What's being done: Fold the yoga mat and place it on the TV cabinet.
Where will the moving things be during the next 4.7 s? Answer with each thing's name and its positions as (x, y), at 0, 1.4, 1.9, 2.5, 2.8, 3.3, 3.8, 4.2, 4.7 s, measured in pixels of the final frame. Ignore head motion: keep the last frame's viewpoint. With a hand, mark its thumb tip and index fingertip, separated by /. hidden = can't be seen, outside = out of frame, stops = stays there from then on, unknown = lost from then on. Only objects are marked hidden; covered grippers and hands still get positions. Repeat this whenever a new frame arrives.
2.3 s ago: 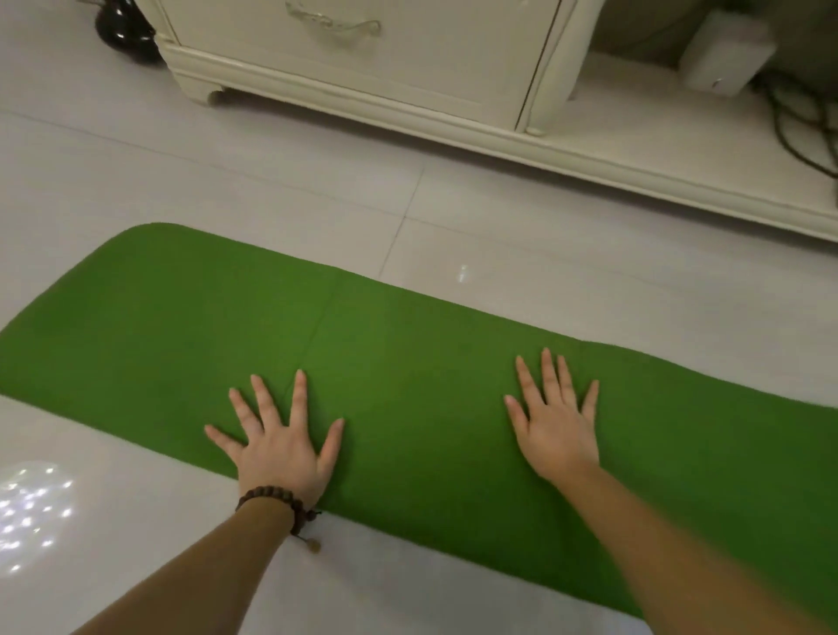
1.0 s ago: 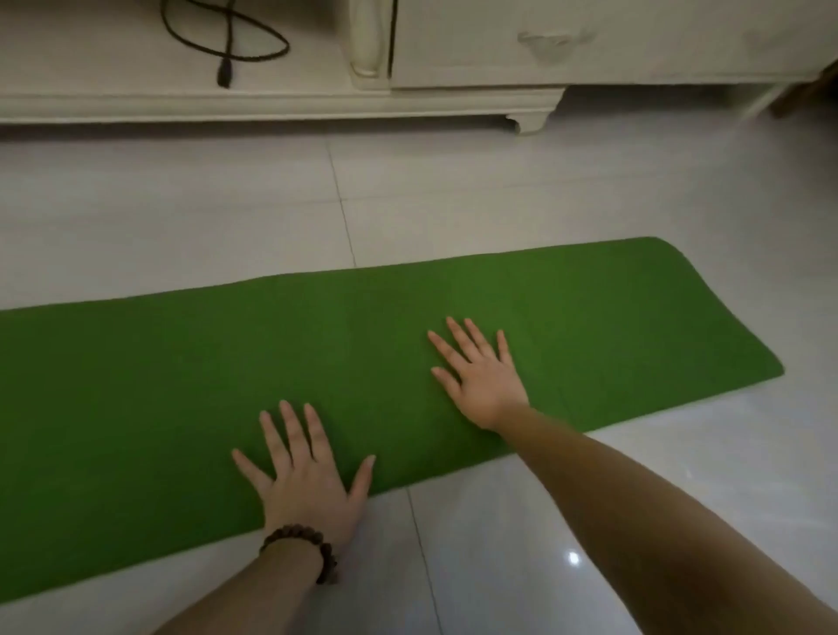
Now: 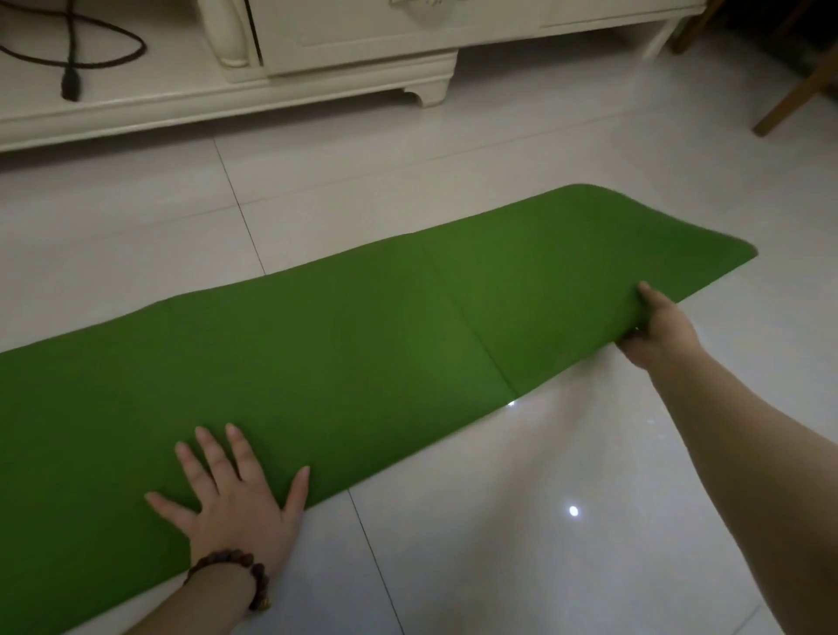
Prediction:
green yoga mat: (288, 386) (135, 463) (130, 459) (113, 408) outside hidden outside outside outside
left hand: (300, 460)/(224, 429) (251, 519)/(265, 453) (176, 533)/(258, 445) outside/(72, 355) outside unknown
right hand: (629, 285)/(628, 292) (316, 491)/(319, 421) (358, 463)/(325, 402) (280, 452)/(222, 377) outside unknown

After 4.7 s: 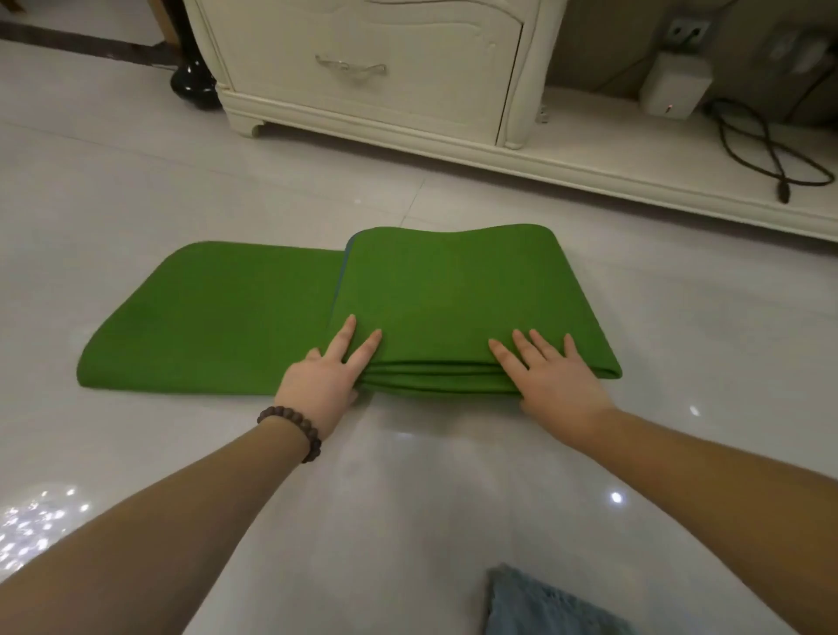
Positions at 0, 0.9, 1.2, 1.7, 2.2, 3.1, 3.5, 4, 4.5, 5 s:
green yoga mat: (432, 308) (784, 267) (829, 271) outside outside (818, 434) (793, 433) (812, 451) (823, 440) (825, 452)
left hand: (356, 380)/(381, 323) (614, 281)/(802, 207) (620, 328)/(728, 356) outside (798, 279)/(814, 219) (668, 484)/(719, 434) (694, 533)/(726, 442) (678, 540)/(729, 450) (687, 528)/(706, 427) (752, 527)/(713, 419)
right hand: (524, 387)/(492, 329) outside outside outside outside outside/(831, 498) outside outside outside outside

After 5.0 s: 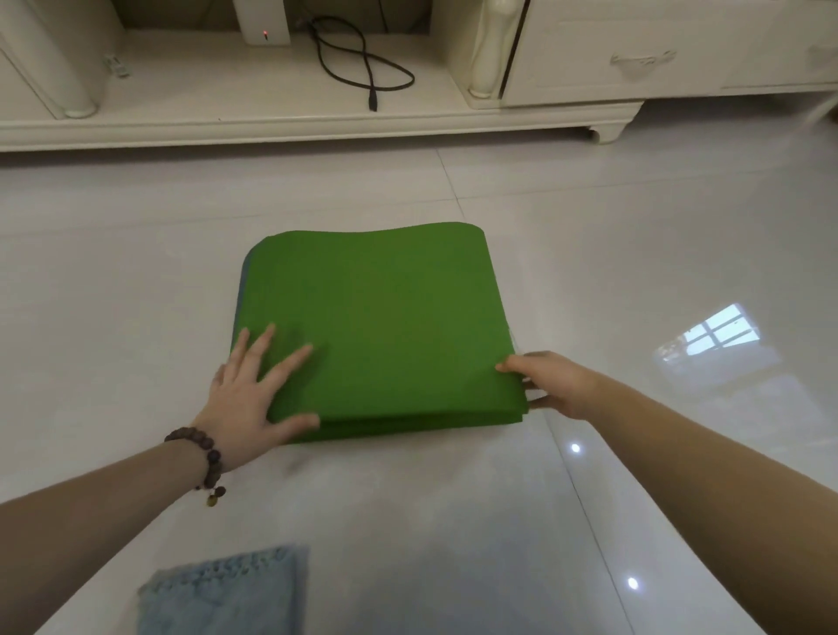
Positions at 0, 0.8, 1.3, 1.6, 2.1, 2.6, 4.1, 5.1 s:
green yoga mat: (380, 327) (376, 245) (381, 277) (365, 302) (361, 342) (357, 330) (357, 330) (376, 333)
left hand: (323, 421)/(304, 338) (261, 305)/(255, 273) (273, 327)/(267, 308) (260, 300)/(242, 328) (344, 364)/(323, 314) (336, 443)/(322, 345) (331, 436)/(317, 378) (329, 365)/(286, 321)
right hand: (489, 358)/(495, 364) (500, 296)/(506, 257) (480, 329)/(484, 289) (481, 301)/(481, 299) (428, 336)/(445, 291) (355, 456)/(342, 383) (411, 346)/(432, 301) (412, 348)/(431, 305)

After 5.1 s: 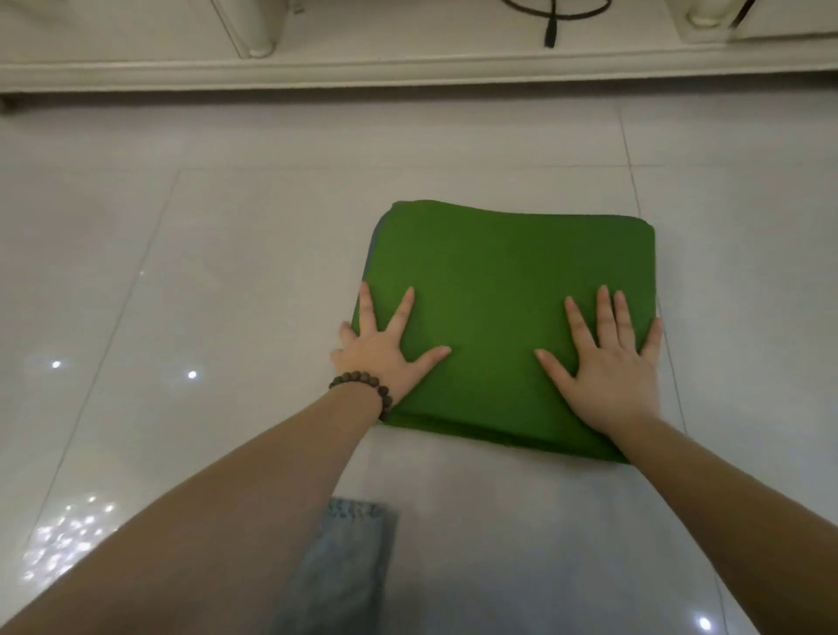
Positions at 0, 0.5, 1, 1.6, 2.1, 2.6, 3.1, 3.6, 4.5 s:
green yoga mat: (508, 327) (510, 344) (510, 336) (804, 384) hidden hidden hidden hidden hidden
left hand: (447, 345)/(412, 289) (404, 358)/(380, 313) (414, 318)/(366, 274) (409, 367)/(266, 218) unknown
right hand: (542, 346)/(573, 299) (580, 344)/(631, 300) (612, 334)/(669, 305) outside unknown

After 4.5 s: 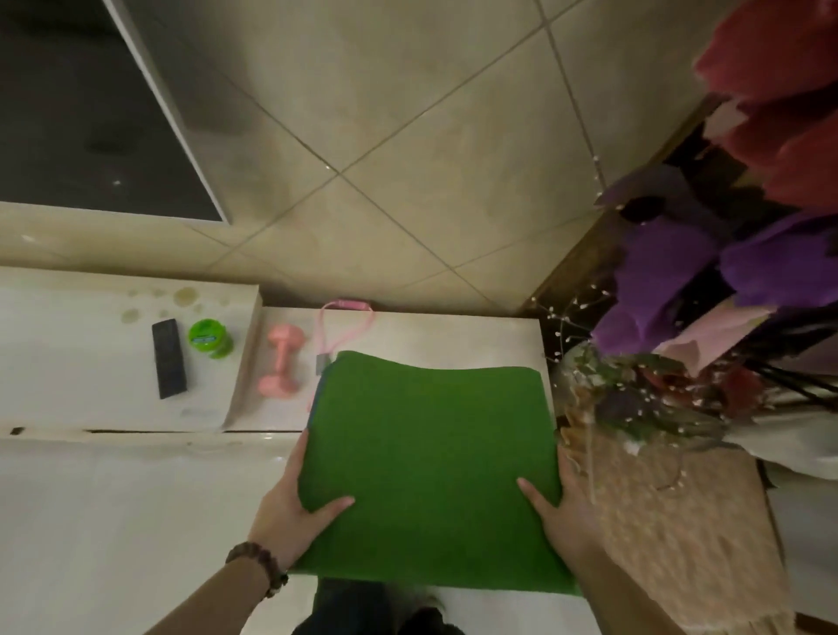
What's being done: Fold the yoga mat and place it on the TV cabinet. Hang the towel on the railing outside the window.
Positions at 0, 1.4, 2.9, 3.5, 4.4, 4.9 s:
green yoga mat: (435, 471) (457, 365) stops
left hand: (354, 499)/(309, 425) (417, 404)/(399, 367) (345, 472)/(308, 411) outside unknown
right hand: (519, 476)/(557, 438) (504, 399)/(532, 384) (501, 473)/(529, 427) outside/(447, 561) outside unknown

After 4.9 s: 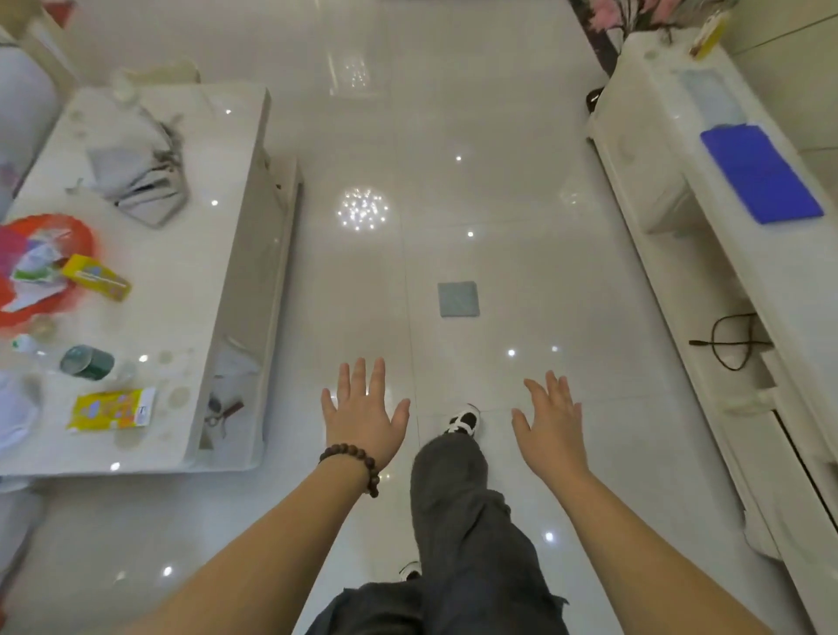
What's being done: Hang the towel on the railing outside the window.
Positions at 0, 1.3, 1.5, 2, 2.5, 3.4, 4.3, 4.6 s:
gray-blue towel: (458, 299) (458, 299) (458, 299) (462, 277) (526, 165) outside hidden hidden
left hand: (403, 392)/(376, 353) (426, 248)/(425, 236) (423, 259)/(423, 247) (432, 237)/(432, 224) (512, 115)/(520, 98) outside unknown
right hand: (518, 404)/(528, 375) (462, 276)/(478, 275) (454, 280)/(476, 272) (467, 259)/(469, 264) (546, 140)/(544, 152) outside unknown

